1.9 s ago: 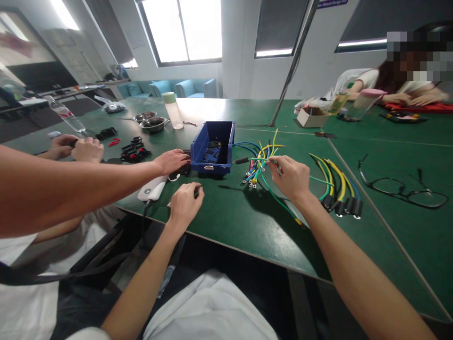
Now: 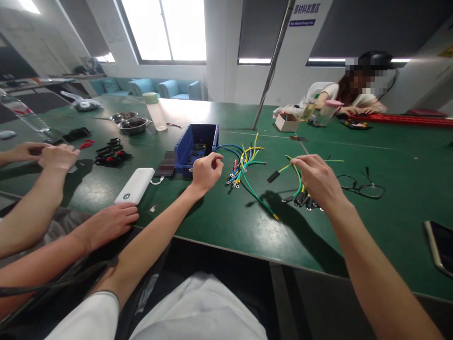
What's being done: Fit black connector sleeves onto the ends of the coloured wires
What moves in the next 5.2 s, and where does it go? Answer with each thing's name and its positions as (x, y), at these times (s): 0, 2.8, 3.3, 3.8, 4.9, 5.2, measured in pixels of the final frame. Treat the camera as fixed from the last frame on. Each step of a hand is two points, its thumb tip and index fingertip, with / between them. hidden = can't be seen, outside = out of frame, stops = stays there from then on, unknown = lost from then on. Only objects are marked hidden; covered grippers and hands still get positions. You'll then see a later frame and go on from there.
green wire with black sleeve: (296, 163) hidden (290, 178) stops
dark red smartphone: (167, 164) outside hidden hidden (146, 185) (149, 185)
left hand: (219, 161)/(223, 160) outside unknown
right hand: (302, 169)/(286, 163) (12, 249)/(1, 219) unknown

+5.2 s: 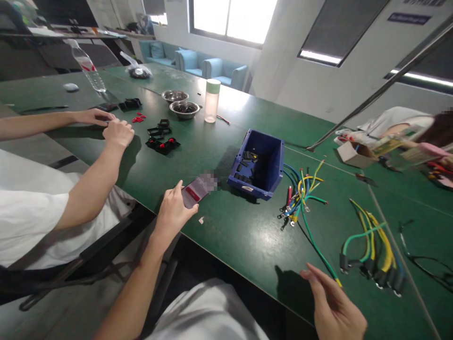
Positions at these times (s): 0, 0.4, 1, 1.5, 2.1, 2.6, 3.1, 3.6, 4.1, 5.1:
dark red smartphone: (198, 189) (204, 179) (205, 173) stops
yellow-green wire with ring terminal: (314, 243) (314, 243) (314, 243) (314, 243) (300, 224) (299, 219) (302, 209) (323, 210) (362, 209) (377, 216)
black connector sleeve: hidden hidden hidden hidden hidden hidden hidden (263, 164) (284, 186) (314, 217)
left hand: (196, 204)/(184, 180) (207, 194)/(192, 176) (262, 167)/(264, 162) (252, 172)/(254, 172) (263, 165)/(261, 166) (263, 168)/(266, 165) (252, 179)/(254, 177) (262, 167)/(259, 167) (294, 184)/(291, 184) (323, 226)/(327, 221)
right hand: (311, 279)/(309, 269) (326, 305)/(321, 288) (355, 270)/(351, 261) (326, 261)/(321, 251) (315, 257)/(317, 250) (306, 245)/(306, 242) (300, 225)/(300, 226) (323, 222)/(318, 220) (358, 225)/(351, 218) (363, 224)/(360, 223)

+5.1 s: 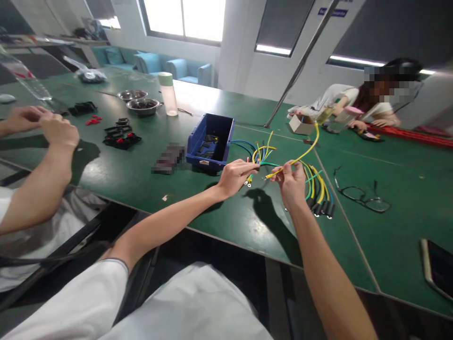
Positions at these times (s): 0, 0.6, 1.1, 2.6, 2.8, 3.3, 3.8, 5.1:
right hand: (285, 163)/(288, 165) (282, 163)/(284, 167) (281, 164)/(285, 167) (284, 163)/(288, 166) (283, 163)/(287, 167) (278, 164)/(282, 167) (275, 165)/(279, 166) (273, 167)/(275, 168)

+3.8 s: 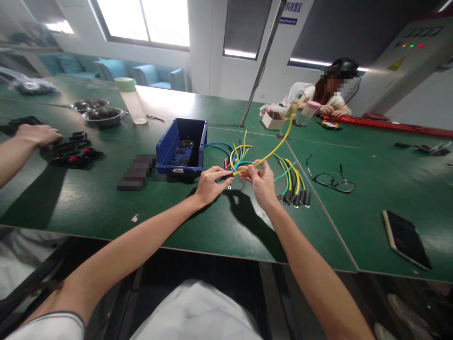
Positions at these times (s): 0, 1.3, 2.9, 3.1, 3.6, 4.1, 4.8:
yellow-green wire with ring terminal: (271, 153) (271, 157) (272, 154) (277, 154) hidden hidden (308, 170)
black connector sleeve: (225, 178) (230, 173) (239, 176) (245, 177) hidden hidden (290, 206)
left hand: (232, 179)/(233, 173) (231, 178)/(233, 173) (233, 179)/(236, 172) (211, 157)/(214, 152) (194, 152)/(194, 147) (191, 163)/(195, 155) (192, 157)/(195, 151)
right hand: (248, 164)/(253, 165) (247, 166)/(250, 167) (254, 162)/(258, 160) (259, 162)/(262, 158) unknown

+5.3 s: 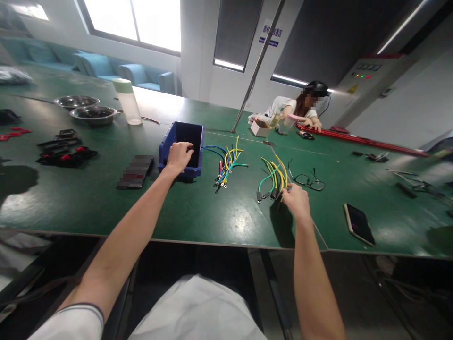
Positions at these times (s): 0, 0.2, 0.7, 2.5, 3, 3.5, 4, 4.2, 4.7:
yellow-green wire with ring terminal: (285, 173) (283, 173) (281, 177) (281, 186) stops
yellow-green wire with ring terminal: hidden hidden hidden (241, 160) (251, 156) (256, 157) (260, 156) stops
black connector sleeve: (190, 148) (191, 147) (195, 146) (222, 173) (220, 172) (221, 172) (222, 171) (220, 170) (219, 170)
left hand: (193, 150)/(194, 146) (193, 149)/(195, 144) (199, 146)/(200, 142) (225, 175)/(227, 170) (224, 173)/(224, 169) (225, 174)/(225, 170) (225, 174)/(228, 170) (224, 172)/(227, 168) (221, 172)/(224, 169)
right hand: (284, 190)/(286, 187) (284, 191)/(285, 188) (281, 189)/(284, 187) (231, 165)/(241, 156) (241, 159)/(247, 157) (244, 158)/(251, 158) (249, 157)/(255, 157) stops

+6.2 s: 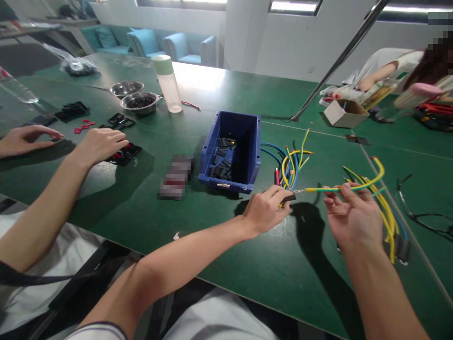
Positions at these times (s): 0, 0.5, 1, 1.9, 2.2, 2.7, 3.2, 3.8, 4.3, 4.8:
yellow-green wire with ring terminal: (350, 188) (350, 190) (358, 193) (357, 192) (357, 193) (354, 192) (359, 192) (355, 191) (348, 188) (326, 179)
black connector sleeve: (288, 198) (283, 197) (279, 202) (281, 198) (281, 200) (283, 198) (285, 199) (282, 199) (279, 201) hidden
left hand: (289, 203)/(295, 197) (287, 201)/(295, 195) (284, 205)/(288, 201) (285, 203)/(288, 197) (287, 205)/(290, 198) (287, 204)/(286, 194) (288, 205)/(288, 195) (289, 205)/(288, 194) (283, 200)/(293, 194) (287, 207)/(279, 195)
right hand: (340, 186)/(351, 185) (341, 187)/(352, 188) (346, 188)/(355, 190) (337, 191)/(348, 190) (336, 193)/(345, 189) (336, 191)/(345, 190) (334, 191)/(344, 190) (337, 189)/(345, 188) (336, 188)/(344, 179) (322, 187)/(321, 185)

